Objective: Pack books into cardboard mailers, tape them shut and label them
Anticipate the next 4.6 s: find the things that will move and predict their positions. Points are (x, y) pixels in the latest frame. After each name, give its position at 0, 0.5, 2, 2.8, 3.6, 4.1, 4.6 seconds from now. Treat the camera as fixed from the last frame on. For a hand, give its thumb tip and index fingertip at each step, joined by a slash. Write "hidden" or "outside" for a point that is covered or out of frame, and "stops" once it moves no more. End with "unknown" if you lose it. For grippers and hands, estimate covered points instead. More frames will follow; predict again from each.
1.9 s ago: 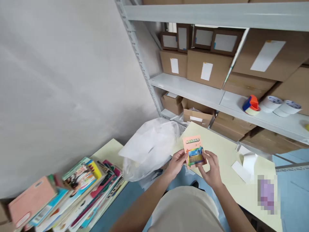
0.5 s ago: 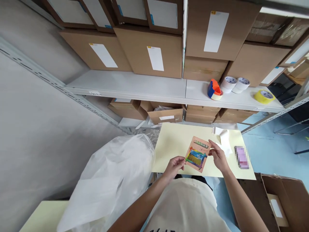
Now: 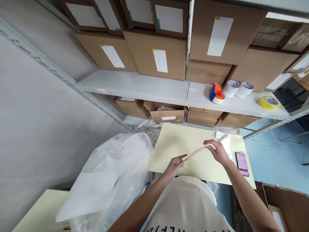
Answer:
small peach picture book: (196, 152) (197, 153) (203, 165) (217, 166) (190, 153) (173, 149) (172, 141)
left hand: (186, 160)/(188, 157) (188, 157)/(187, 157) (193, 170)/(192, 174) (209, 167)/(207, 170) (186, 161)/(183, 156) (170, 156)/(169, 152) (168, 151)/(166, 146)
right hand: (206, 145)/(204, 145) (206, 145)/(204, 141) (214, 156)/(211, 152) (222, 157)/(220, 149) (195, 159)/(195, 156) (177, 154)/(179, 152) (175, 151)/(176, 144)

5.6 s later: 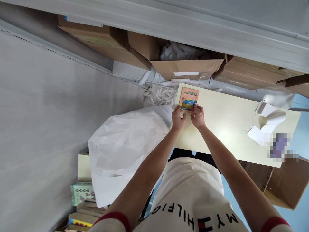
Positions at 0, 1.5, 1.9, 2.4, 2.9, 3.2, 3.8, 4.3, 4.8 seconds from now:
orange and blue tape dispenser: hidden (269, 123) (235, 130) (234, 129) (246, 134) (244, 136) stops
white foam wrapping sheet: (111, 184) (111, 184) (111, 184) (111, 184) (111, 184) (111, 184) (111, 184) (109, 193) (148, 178)
left hand: (185, 112)/(182, 105) (298, 159)/(282, 134) (250, 144)/(241, 136) (249, 143)/(239, 134) (225, 157)/(219, 145) (179, 179)/(175, 169) (132, 186)/(111, 183) (115, 198)/(101, 193) (101, 183)/(78, 171)
right hand: (192, 115)/(194, 101) (291, 152)/(294, 140) (247, 146)/(247, 140) (246, 144)/(246, 138) (246, 152)/(245, 145) (215, 160)/(209, 153) (136, 186)/(135, 178) (128, 195)/(127, 188) (216, 186)/(213, 172)

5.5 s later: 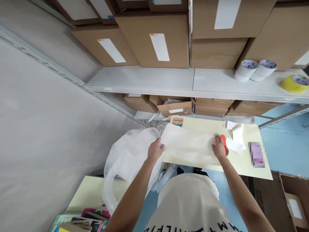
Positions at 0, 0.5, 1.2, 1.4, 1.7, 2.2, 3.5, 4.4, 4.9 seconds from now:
small peach picture book: (177, 122) (177, 122) (177, 122) (177, 122) (177, 122) (179, 126) (206, 152) (206, 152) (203, 147)
left hand: (162, 145)/(162, 141) (178, 154)/(177, 143) (185, 160)/(182, 148) (184, 159)/(182, 147) (178, 139)/(174, 132) (176, 131)/(176, 129) (204, 165)/(205, 156) (203, 168)/(204, 157) (206, 149)/(210, 152)
right hand: (214, 144)/(214, 137) (207, 151)/(208, 139) (203, 162)/(203, 150) (203, 158)/(204, 148) (187, 142)/(189, 136) (180, 132)/(183, 129) (210, 161)/(213, 156) (211, 155)/(214, 156) (204, 152)/(206, 151)

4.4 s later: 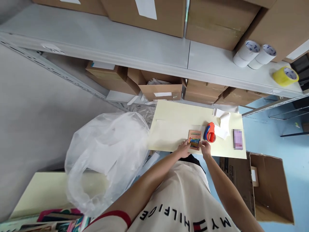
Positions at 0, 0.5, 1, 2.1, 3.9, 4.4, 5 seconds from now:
small peach picture book: (194, 139) (192, 134) (183, 132) hidden hidden hidden hidden
white foam wrapping sheet: (176, 133) (175, 135) (177, 132) (184, 128) (177, 130) (167, 117) (162, 107)
left hand: (190, 154)/(192, 144) (195, 136)/(198, 139) (179, 136)/(179, 137) (182, 131)/(184, 132) unknown
right hand: (199, 141)/(201, 142) (193, 139)/(195, 137) (180, 142)/(181, 138) (181, 137)/(184, 132) (181, 141)/(182, 135) (169, 128)/(171, 123) (165, 118)/(168, 114)

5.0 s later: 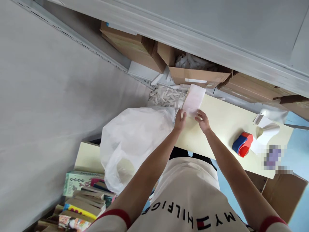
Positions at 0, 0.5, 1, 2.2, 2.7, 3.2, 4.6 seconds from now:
left hand: (185, 112)/(184, 109) (199, 150)/(196, 145) (186, 185)/(182, 176) outside unknown
right hand: (195, 117)/(198, 110) (209, 149)/(207, 142) (194, 170)/(193, 162) outside outside outside (265, 201)/(260, 196)

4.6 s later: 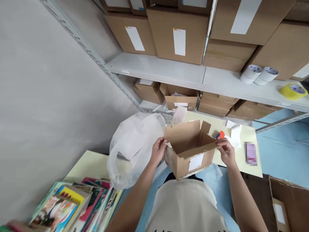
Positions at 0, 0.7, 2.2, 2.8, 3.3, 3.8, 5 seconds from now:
orange and blue tape dispenser: (220, 135) (220, 135) (220, 135) (220, 135) (220, 135) (220, 139) (213, 133)
small cardboard mailer box: (190, 150) (194, 127) (194, 133) (195, 134) (200, 134) (201, 134) (202, 137)
left hand: (167, 140)/(167, 140) (182, 119)/(181, 121) (181, 138)/(180, 137) (181, 136)/(178, 127) (195, 143)/(195, 131) (196, 144)/(196, 131) (207, 126)/(207, 129)
right hand: (218, 146)/(218, 147) (209, 144)/(205, 145) (206, 141)/(206, 137) (208, 139)/(210, 136) (211, 140)/(214, 136) (212, 141)/(218, 137) (220, 128)/(218, 133)

